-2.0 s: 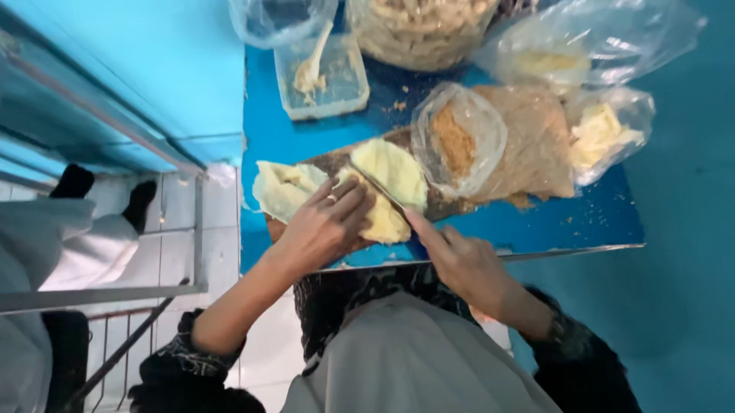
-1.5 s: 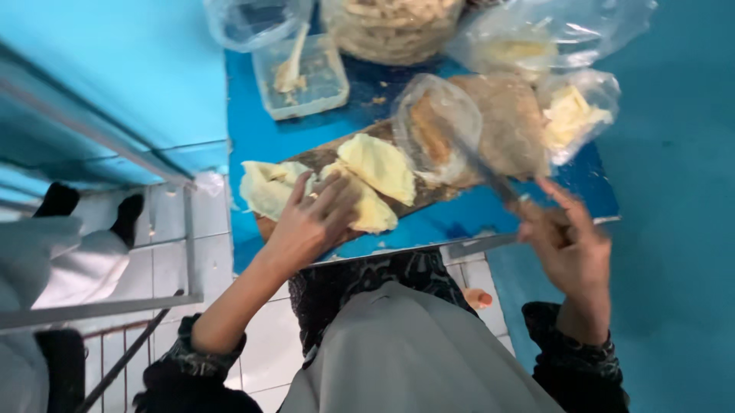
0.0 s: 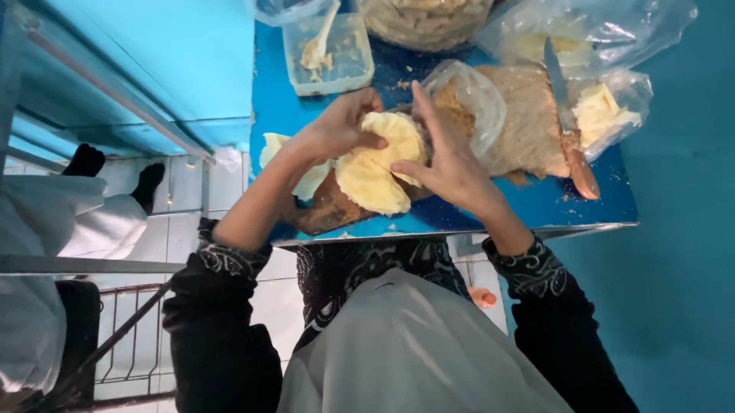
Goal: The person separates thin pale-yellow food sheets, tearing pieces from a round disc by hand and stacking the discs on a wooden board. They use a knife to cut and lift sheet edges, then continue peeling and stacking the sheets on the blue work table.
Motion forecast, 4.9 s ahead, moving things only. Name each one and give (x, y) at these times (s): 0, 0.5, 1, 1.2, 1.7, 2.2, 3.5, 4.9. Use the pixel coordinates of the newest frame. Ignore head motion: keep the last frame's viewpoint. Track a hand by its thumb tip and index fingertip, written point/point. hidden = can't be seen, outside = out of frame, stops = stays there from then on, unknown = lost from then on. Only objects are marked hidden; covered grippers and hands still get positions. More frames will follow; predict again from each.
stack of cut yellow sheets: (394, 138) (402, 127) (447, 77) (503, 46) (392, 136) (374, 138) (293, 122) (491, 184)
half-round stack of yellow sheets: (370, 184) (370, 184) (384, 178) (385, 178) (384, 186) (384, 186) (384, 186) (376, 177)
left hand: (383, 148)/(378, 120) (391, 121)/(375, 67) (385, 191)/(379, 165) (386, 195)/(382, 181) (379, 173)/(383, 87) (369, 140)/(376, 116) (301, 126)/(292, 92) (355, 184)/(350, 150)
right hand: (398, 165)/(422, 84) (417, 128)/(428, 52) (456, 71)/(469, 28) (495, 39)/(509, 18) (386, 141)/(327, 80) (393, 78)/(385, 15) (442, 157)/(427, 133) (503, 176)/(505, 145)

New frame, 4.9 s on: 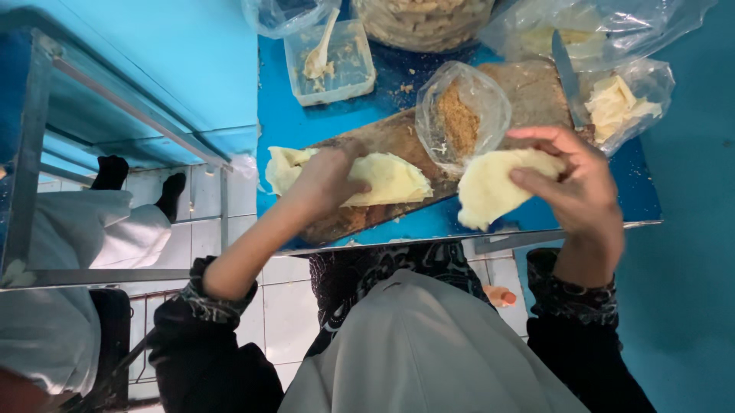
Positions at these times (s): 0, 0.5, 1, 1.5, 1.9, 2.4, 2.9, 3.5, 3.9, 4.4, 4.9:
wooden-handled knife: (573, 103) (573, 103) (573, 103) (573, 103) (573, 103) (573, 103) (573, 103) (573, 103) (573, 103) (576, 106) (588, 143)
stack of cut yellow sheets: (503, 184) (369, 156) (389, 160) (389, 170) (393, 172) (391, 174) (389, 175) (380, 162) (379, 156) (370, 158) (376, 159)
half-round stack of yellow sheets: (385, 180) (395, 192) (395, 192) (388, 195) (393, 197) (394, 198) (389, 198) hidden hidden hidden hidden
left hand: (364, 188)/(358, 153) (392, 172)/(393, 139) (371, 167)/(372, 138) (376, 178)/(369, 148) (372, 185)/(367, 153) (358, 216)/(371, 190) (369, 188)/(360, 158) (368, 180)/(371, 147) (370, 170)/(357, 129) (355, 187)/(350, 149) (368, 184)/(358, 144)
right hand: (515, 175)/(516, 142) (392, 159)/(382, 114) (404, 160)/(406, 101) (412, 172)/(415, 135) (422, 171)/(423, 140) (446, 192)/(421, 178) (406, 185)/(428, 168) (391, 166)/(394, 136) (397, 148)/(395, 106) (529, 146)/(546, 132) (602, 169)/(612, 142)

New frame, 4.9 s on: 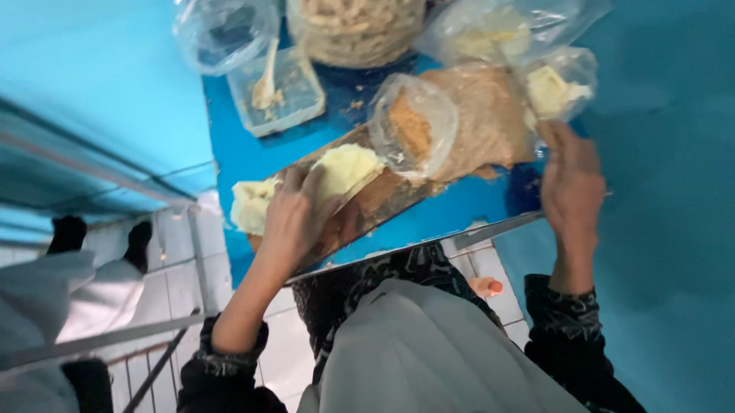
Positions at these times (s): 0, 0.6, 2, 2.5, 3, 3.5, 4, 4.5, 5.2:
wooden-handled knife: (535, 128) (374, 190) (374, 203) (375, 210) (375, 210) (360, 199) (373, 208) (360, 195) (378, 201)
stack of cut yellow sheets: (342, 174) (346, 174) (346, 200) (344, 202) (344, 202) (336, 215) (328, 206) (331, 204) (333, 196)
left hand: (338, 200)/(321, 163) (332, 209)/(326, 194) (323, 194)/(339, 180) (326, 189)/(340, 183) (321, 210)/(352, 182) (332, 195)/(341, 193) (321, 195)/(324, 185) (327, 186)/(334, 177) (332, 173)/(340, 165)
right hand: (552, 150)/(556, 124) (404, 224)/(392, 189) (401, 237)/(387, 200) (403, 240)/(387, 208) (404, 245)/(386, 212) (400, 234)/(373, 202) (407, 237)/(377, 206) (404, 229)/(375, 195) (407, 239)/(392, 206)

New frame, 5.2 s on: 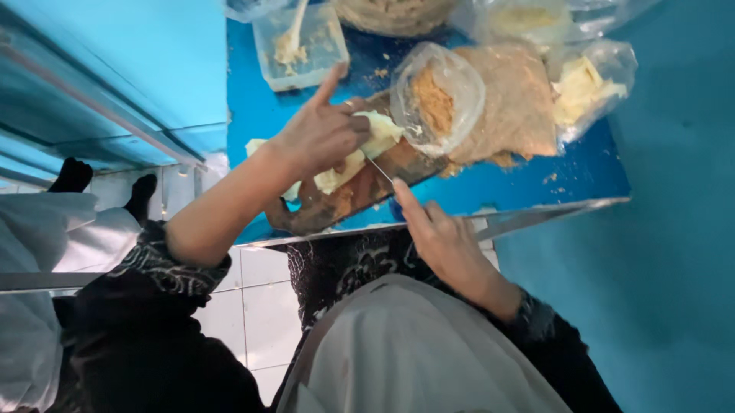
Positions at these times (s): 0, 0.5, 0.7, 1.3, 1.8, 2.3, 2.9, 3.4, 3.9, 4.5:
wooden-handled knife: (388, 178) (602, 192) (580, 137) (551, 92) (552, 93) (548, 98) stops
stack of cut yellow sheets: (342, 171) (338, 175) (335, 169) (348, 167) (355, 167) (323, 129) (309, 119) (357, 134) outside (306, 22)
quarter-cut stack of yellow sheets: hidden (384, 137) (377, 136) (377, 136) (377, 136) (377, 136) (387, 141) (370, 118) hidden hidden
left hand: (344, 148)/(354, 140) (333, 156)/(359, 142) (326, 172)/(325, 128) (349, 187)/(333, 148) (360, 175)/(351, 127) (331, 138)/(327, 85) (309, 116)/(291, 82) (355, 120)/(352, 97) outside (334, 33)/(329, 22)
right hand: (411, 224)/(401, 187) (598, 243)/(630, 213) (584, 177)/(607, 159) (559, 139)/(586, 105) (565, 123)/(600, 94) (473, 118)/(479, 96) (395, 156)/(387, 125) (370, 139)/(363, 86) (418, 149)/(402, 65) (483, 199)/(477, 143)

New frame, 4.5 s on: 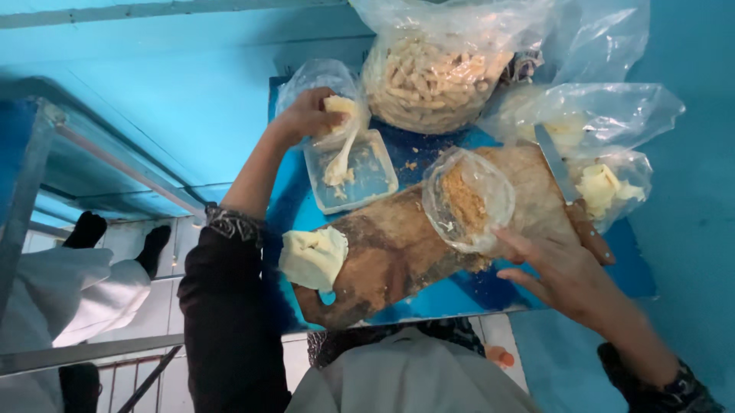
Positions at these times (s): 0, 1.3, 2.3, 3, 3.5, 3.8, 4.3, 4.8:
torn pale-yellow sheet: (314, 257) (314, 257) (314, 257) (314, 257) (314, 257) (337, 251) (372, 241) (424, 268)
round stack of yellow sheets: (556, 132) (556, 132) (535, 131) (719, 136) (466, 245) (285, 281) (231, 289) (308, 235)
large clear plastic bag: (583, 118) (546, 90) (540, 93) (577, 116) stops
left hand: (361, 115)/(356, 105) (306, 123)/(297, 126) (551, 49)/(565, 30) (609, 126)/(622, 51) (442, 264)/(443, 249) (288, 309)/(275, 289) (219, 305)/(208, 280) (295, 231)/(255, 221)
right hand: (503, 279)/(497, 226) (517, 106)/(520, 104) (526, 138)/(515, 110) (700, 161)/(728, 129) (487, 251)/(488, 210) (380, 246)/(367, 217) (403, 193)/(397, 189) (425, 220)/(420, 216)

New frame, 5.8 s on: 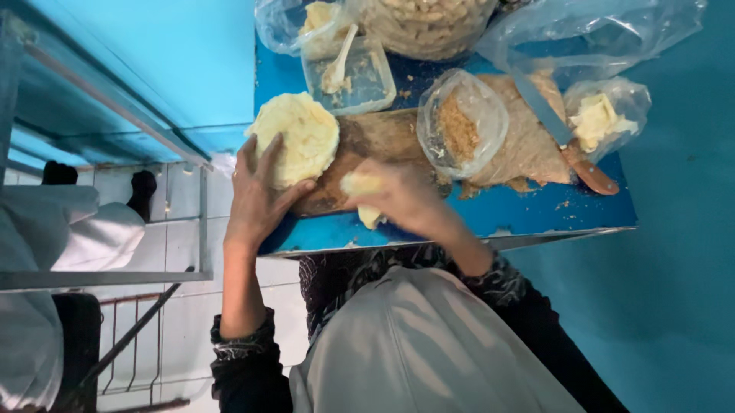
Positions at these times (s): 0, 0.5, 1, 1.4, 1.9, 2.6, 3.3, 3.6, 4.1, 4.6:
torn pale-yellow sheet: (364, 197) (372, 192) (453, 184) (390, 168) (387, 175) (368, 157) (368, 155) stops
left hand: (314, 183)/(274, 132) (298, 175)/(284, 150) (325, 189)/(310, 163) (373, 169)/(374, 166) (377, 170)/(368, 161) (356, 132)/(357, 104) (337, 190)/(342, 182) (338, 194)/(343, 187) (369, 215)/(365, 186) (359, 191)/(360, 175)
right hand: (355, 203)/(359, 183) (337, 237)/(332, 230) (475, 163)/(468, 153) (412, 158)/(405, 142) (414, 170)/(409, 134) (394, 135)/(386, 101) (384, 210)/(384, 185) (390, 193)/(381, 187) (413, 192)/(404, 184) (380, 202)/(383, 191)

